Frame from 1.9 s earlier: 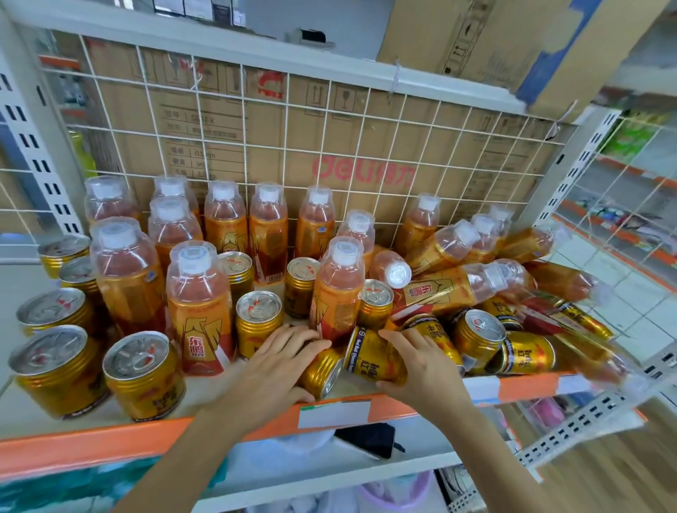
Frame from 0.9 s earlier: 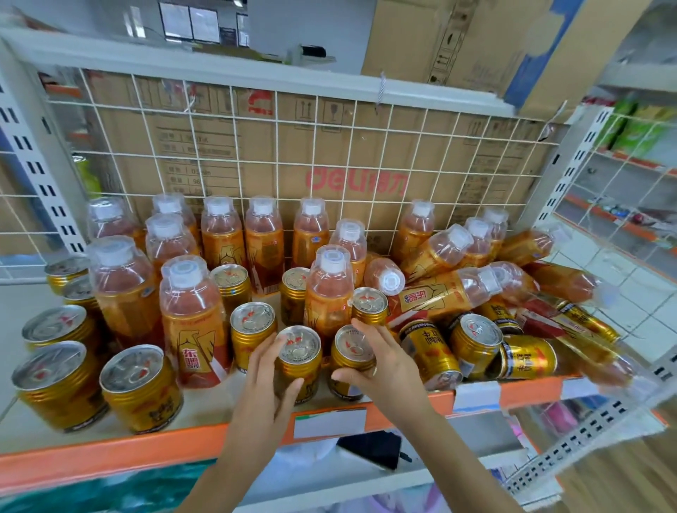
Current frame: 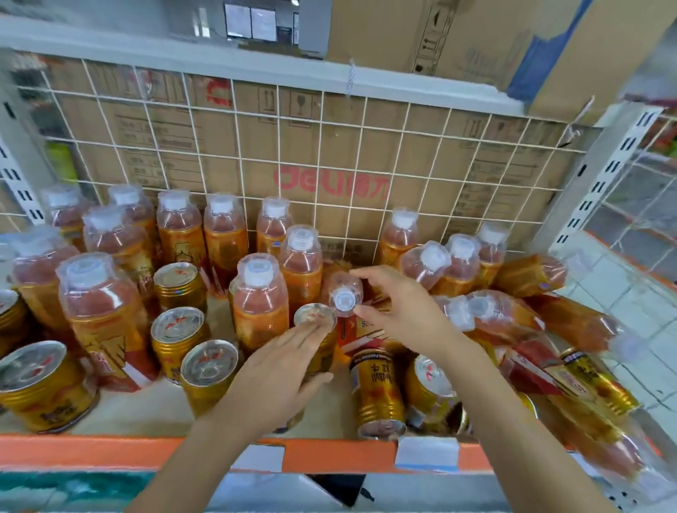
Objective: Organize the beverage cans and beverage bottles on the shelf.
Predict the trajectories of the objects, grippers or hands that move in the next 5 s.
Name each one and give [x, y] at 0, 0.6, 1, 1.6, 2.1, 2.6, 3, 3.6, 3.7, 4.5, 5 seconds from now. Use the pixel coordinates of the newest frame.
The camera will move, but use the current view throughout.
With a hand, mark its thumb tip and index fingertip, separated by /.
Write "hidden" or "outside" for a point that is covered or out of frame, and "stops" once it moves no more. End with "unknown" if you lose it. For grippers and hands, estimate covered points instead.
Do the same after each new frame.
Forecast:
orange drink bottle: [342, 293] [341, 294] [342, 262] [342, 249] stops
orange drink bottle: [423, 264] [423, 264] [423, 264] [423, 264] [423, 264] [422, 264] [382, 261] [391, 247] stops
orange drink bottle: [372, 330] [372, 330] [372, 330] [372, 330] [372, 330] [372, 330] [372, 330] [428, 316] [424, 303] [384, 300] [375, 302]
orange drink bottle: [502, 316] [502, 316] [502, 316] [502, 316] [502, 316] [502, 316] [502, 316] [484, 309] [478, 309] [507, 305] [510, 299]
left hand: [335, 367]/[333, 318] [336, 379]/[328, 330] [335, 375]/[332, 337] [335, 379]/[330, 347] [395, 314]/[399, 267] [441, 268]/[425, 238] [394, 254]/[371, 213] [443, 342]/[445, 293] [439, 327]/[432, 280] [398, 296]/[385, 247] [395, 377]/[372, 315]
right hand: [355, 306]/[349, 269] [346, 307]/[323, 275] [332, 254]/[329, 230] [346, 237]/[360, 193] [476, 265]/[481, 240] [461, 274]/[475, 230] [454, 272]/[469, 230] [461, 324]/[479, 260] [463, 320]/[473, 271] [518, 272]/[523, 254] [500, 367]/[510, 326]

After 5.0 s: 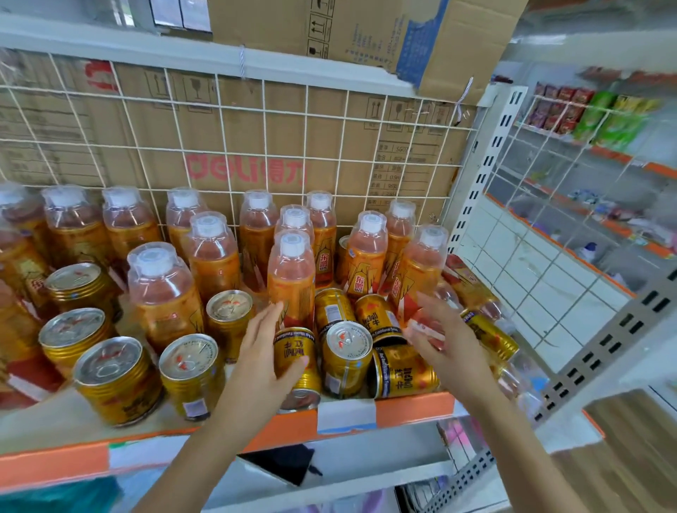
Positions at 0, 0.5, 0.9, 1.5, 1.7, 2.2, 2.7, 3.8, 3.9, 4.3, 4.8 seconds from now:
gold Red Bull can: [297, 366] [295, 366] [295, 364] [270, 364] [274, 369] [280, 369] [262, 357] stops
gold Red Bull can: [404, 371] [397, 372] [396, 371] [398, 362] [399, 358] [378, 360] [379, 354] stops
gold Red Bull can: [379, 318] [379, 318] [379, 318] [379, 318] [379, 318] [379, 318] [374, 310] [373, 299] [376, 303] [378, 302] [386, 298]
left hand: [307, 351]/[282, 294] [319, 364]/[277, 328] [313, 367]/[276, 331] [289, 355]/[270, 317] [295, 351]/[285, 321] [296, 339]/[286, 313] [360, 319]/[358, 290] [371, 327]/[357, 298] [371, 328]/[357, 299] [367, 313]/[350, 289] [348, 314]/[340, 292]
right hand: [402, 328]/[410, 290] [380, 396]/[402, 335] [392, 395]/[397, 335] [393, 392]/[401, 333] [390, 376]/[399, 324] [358, 366]/[365, 324] [379, 306]/[382, 286] [378, 305]/[392, 291] [382, 315]/[387, 297] [383, 299]/[383, 284] [373, 316]/[378, 276]

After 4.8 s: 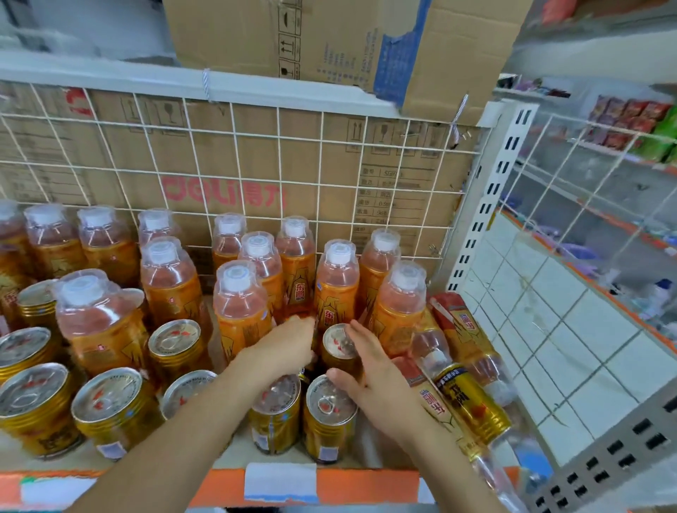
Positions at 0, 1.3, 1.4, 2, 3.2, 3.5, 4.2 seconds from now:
gold Red Bull can: [307, 358] [293, 342] stops
orange drink bottle: [428, 343] [428, 343] [428, 343] [428, 343] [444, 270] [423, 254] [416, 246]
left hand: [314, 354]/[313, 326] [326, 379]/[316, 321] [317, 376]/[315, 322] [389, 332]/[388, 270] [418, 311]/[426, 269] stops
right hand: [328, 364]/[345, 316] [332, 352]/[338, 321] [335, 353]/[337, 325] [441, 339]/[445, 335] [449, 264]/[452, 246] [425, 233]/[424, 220] [453, 289]/[473, 269]

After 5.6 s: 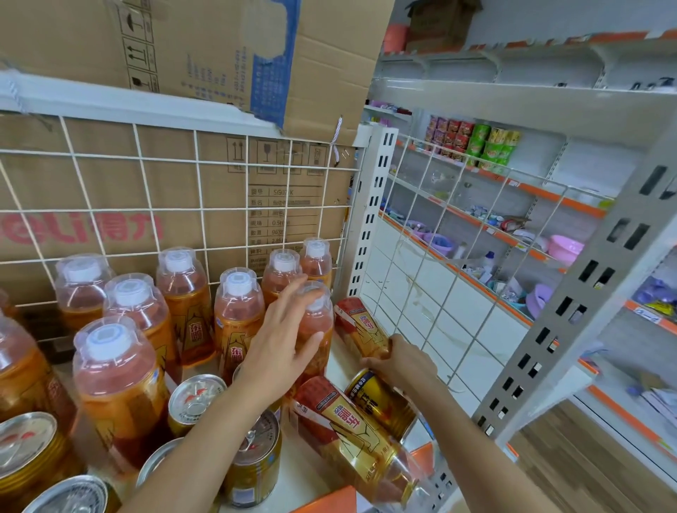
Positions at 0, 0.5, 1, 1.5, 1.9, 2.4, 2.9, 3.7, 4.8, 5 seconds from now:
gold Red Bull can: [382, 403] [382, 403] [382, 403] [382, 403] [381, 383] [386, 392] [390, 382] [398, 403] [380, 392] [380, 392]
orange drink bottle: [364, 330] [363, 310] [350, 286] [356, 293] stops
orange drink bottle: [354, 440] [354, 440] [354, 440] [354, 440] [354, 440] [362, 443] [359, 409] [336, 397] [336, 388] [336, 388]
left hand: [323, 329]/[325, 288] [324, 329]/[326, 288] [325, 331]/[327, 284] [323, 326]/[326, 279] [378, 427]/[373, 384] outside/[386, 429] [390, 452]/[362, 380] [360, 392]/[345, 335] [195, 495]/[158, 443] [153, 512]/[86, 471]
right hand: [359, 356]/[386, 347] [371, 298]/[392, 282] [342, 260]/[359, 239] [352, 289]/[375, 264] [366, 379]/[376, 349] [378, 401]/[384, 364] [374, 419]/[388, 378] [377, 406]/[397, 357] [350, 475]/[336, 434] [262, 499]/[263, 419]

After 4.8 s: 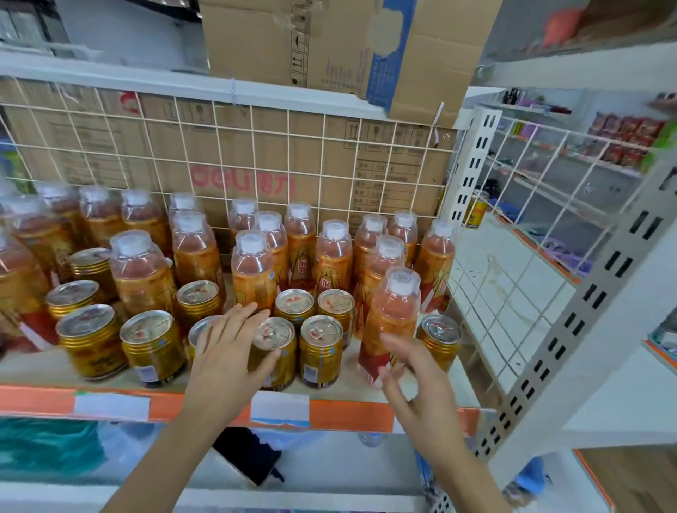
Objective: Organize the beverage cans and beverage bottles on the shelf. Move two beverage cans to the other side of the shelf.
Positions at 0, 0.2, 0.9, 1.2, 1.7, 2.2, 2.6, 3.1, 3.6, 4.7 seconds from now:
gold Red Bull can: [205, 336] [205, 336] [208, 354] [161, 370] outside hidden hidden hidden hidden outside
gold Red Bull can: [320, 350] [320, 350] [330, 349] [346, 386] outside outside outside outside outside outside
left hand: [280, 345]/[266, 313] [257, 345]/[228, 317] [231, 368]/[200, 325] [189, 380]/[144, 331] outside unknown
right hand: [382, 366]/[377, 334] [319, 364]/[331, 318] [310, 364]/[353, 322] [332, 404]/[366, 353] outside/[327, 485] outside outside outside outside outside

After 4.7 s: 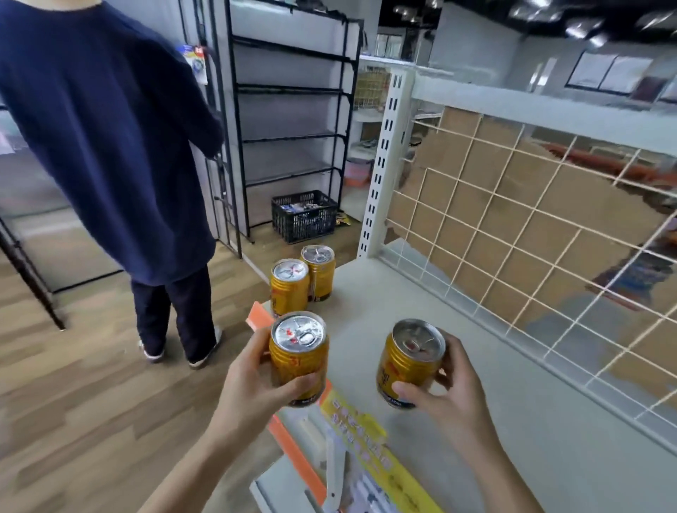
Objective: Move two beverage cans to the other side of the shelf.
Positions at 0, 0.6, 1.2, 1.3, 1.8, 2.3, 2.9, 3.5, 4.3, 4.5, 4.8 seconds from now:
gold Red Bull can: [298, 358] [329, 312] [322, 305] [320, 306] [315, 306] [315, 306] hidden hidden hidden hidden hidden
gold Red Bull can: [410, 363] [367, 305] [348, 283] [349, 285] [346, 284] [346, 284] hidden hidden hidden hidden hidden
left hand: [320, 382]/[304, 328] [339, 327]/[333, 283] [315, 322]/[332, 299] [311, 326]/[331, 299] [299, 348]/[322, 318] outside/[444, 507] unknown
right hand: [394, 397]/[417, 335] [351, 323]/[370, 285] [340, 278]/[368, 266] [343, 284]/[360, 272] [405, 397]/[423, 370] outside unknown

